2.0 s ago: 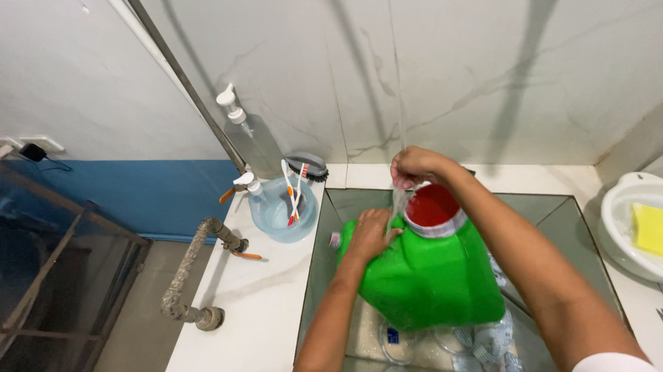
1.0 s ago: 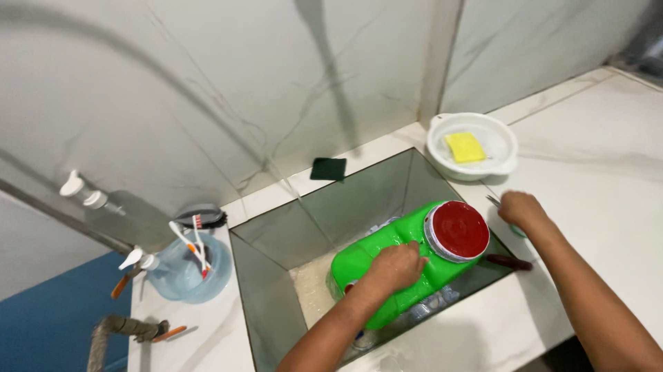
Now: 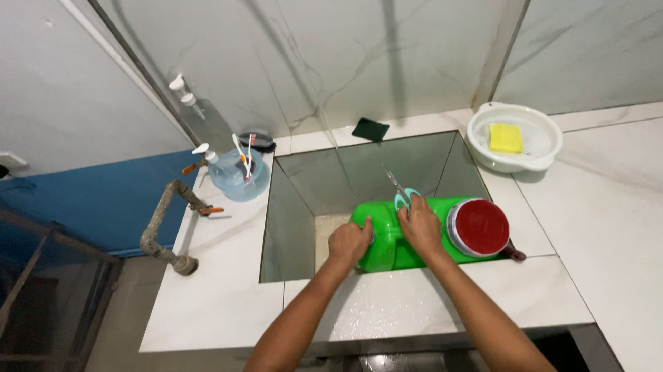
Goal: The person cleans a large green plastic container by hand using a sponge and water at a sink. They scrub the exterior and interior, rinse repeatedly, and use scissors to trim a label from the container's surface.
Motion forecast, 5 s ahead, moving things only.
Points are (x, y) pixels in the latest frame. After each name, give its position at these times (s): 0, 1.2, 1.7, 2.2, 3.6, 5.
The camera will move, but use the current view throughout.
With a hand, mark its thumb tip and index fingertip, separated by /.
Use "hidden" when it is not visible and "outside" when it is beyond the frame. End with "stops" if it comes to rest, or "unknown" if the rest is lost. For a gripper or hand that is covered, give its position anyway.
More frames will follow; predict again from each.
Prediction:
large green plastic container: (414, 238) (408, 236) (412, 238) (412, 238) (412, 238) (343, 252)
large red lid: (481, 227) (481, 227) (481, 227) (481, 227) (481, 227) (372, 246)
small red cap: hidden hidden (325, 193) (309, 189) (288, 191) (237, 251)
scissors with teal handles: (400, 191) (393, 192) (330, 215) (283, 205) (286, 158) (374, 230)
small clear printed plastic seal: hidden hidden (321, 191) (306, 188) (305, 183) hidden
left hand: (372, 224)/(359, 235) (369, 243)/(369, 227) (331, 197)/(326, 192) (315, 194)/(317, 187) (299, 198)/(293, 191) (368, 214)/(367, 207)
right hand: (404, 209)/(411, 197) (406, 207)/(416, 196) (356, 216)/(357, 231) (320, 210)/(321, 232) (320, 175)/(324, 168) (374, 224)/(383, 213)

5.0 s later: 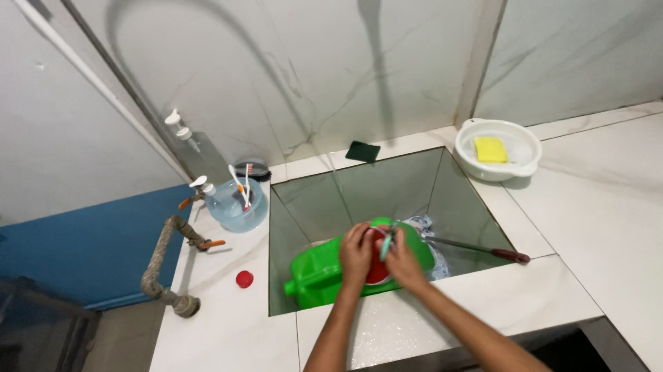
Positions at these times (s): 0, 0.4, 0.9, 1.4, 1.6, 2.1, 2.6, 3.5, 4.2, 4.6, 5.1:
large green plastic container: (347, 269) (335, 267) (335, 274) (346, 271) (343, 274) (347, 271) (366, 275) stops
large red lid: (376, 258) (351, 265) (351, 261) (354, 262) (354, 263) (353, 260) (321, 240) (296, 220) (242, 185) (221, 184) (319, 193)
scissors with teal handles: (388, 239) (327, 219) (363, 201) (324, 217) (303, 210) (382, 194) (319, 192) (263, 192) (362, 167) (225, 257) (228, 254)
large white printed plastic seal: hidden (372, 274) (374, 255) (374, 279) (381, 266) (378, 255) (312, 215) (290, 202) (358, 202) hidden hidden
left hand: (371, 227)/(369, 221) (336, 251)/(328, 243) (347, 250)/(331, 240) (346, 259)/(332, 255) (347, 273)/(342, 277) (348, 247)/(327, 249) (315, 229)/(311, 225) (294, 209)/(291, 199) (238, 198)/(230, 192) (201, 189)/(210, 184) (311, 171)/(316, 170)
right hand: (378, 236)/(383, 225) (331, 233)/(336, 228) (368, 205)/(361, 204) (334, 228)/(338, 225) (316, 212)/(314, 218) (388, 207)/(379, 205) (335, 204)/(333, 216) (308, 205)/(305, 193) (371, 180)/(379, 175) (256, 266)/(255, 262) (309, 155)/(308, 157)

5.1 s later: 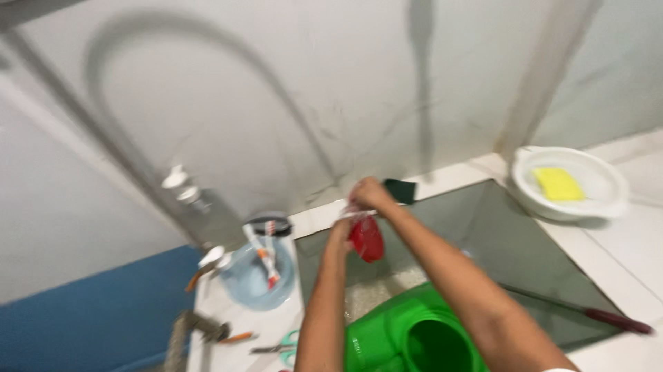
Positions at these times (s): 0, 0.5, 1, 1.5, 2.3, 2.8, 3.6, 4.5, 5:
large green plastic container: (414, 336) (414, 336) (414, 336) (414, 336) (414, 336) (414, 336) (395, 289) (392, 276) (387, 281)
large red lid: (366, 238) (432, 235) (394, 231) (379, 244) (360, 239) (292, 310) (245, 361) stops
left hand: (356, 213)/(361, 211) (436, 248)/(432, 243) (408, 230)/(401, 229) (383, 227)/(378, 229) (352, 219)/(355, 219) (315, 327)/(313, 321) (381, 280)/(367, 278) (371, 257)/(351, 252) (380, 259)/(364, 256)
right hand: (356, 198)/(355, 200) outside (523, 254)/(519, 237) (639, 223)/(657, 206) (344, 213)/(344, 219) (348, 198)/(348, 204) (346, 188)/(342, 193) (349, 196)/(348, 202) (352, 190)/(349, 193)

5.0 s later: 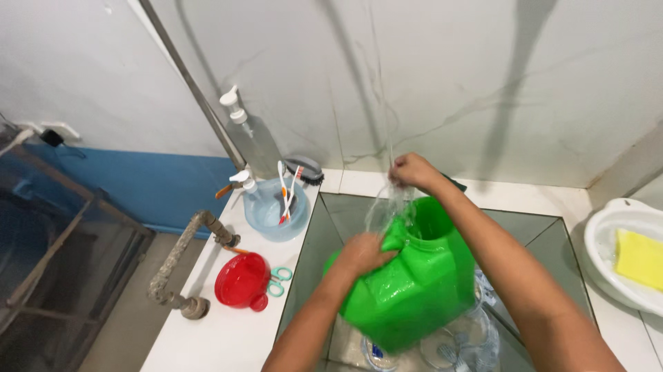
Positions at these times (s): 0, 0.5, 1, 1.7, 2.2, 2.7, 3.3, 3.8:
large green plastic container: (406, 277) (362, 294) (315, 269) (364, 279) (418, 276) (414, 279) (348, 265) (303, 256)
scissors with teal handles: (276, 280) (276, 280) (276, 280) (276, 280) (276, 280) (275, 274) (437, 195) (507, 270)
left hand: (395, 254)/(382, 244) (315, 304)/(314, 279) (218, 309)/(237, 290) (324, 295)/(325, 273) (381, 253)/(372, 241) (363, 277)/(358, 262) (290, 249)/(286, 227) (211, 211)/(205, 212)
right hand: (401, 176)/(397, 178) (458, 203)/(461, 205) (417, 267)/(386, 278) (396, 189)/(395, 193) (383, 178)/(379, 185) (291, 274)/(291, 269) (441, 207)/(450, 201) (504, 284)/(502, 264)

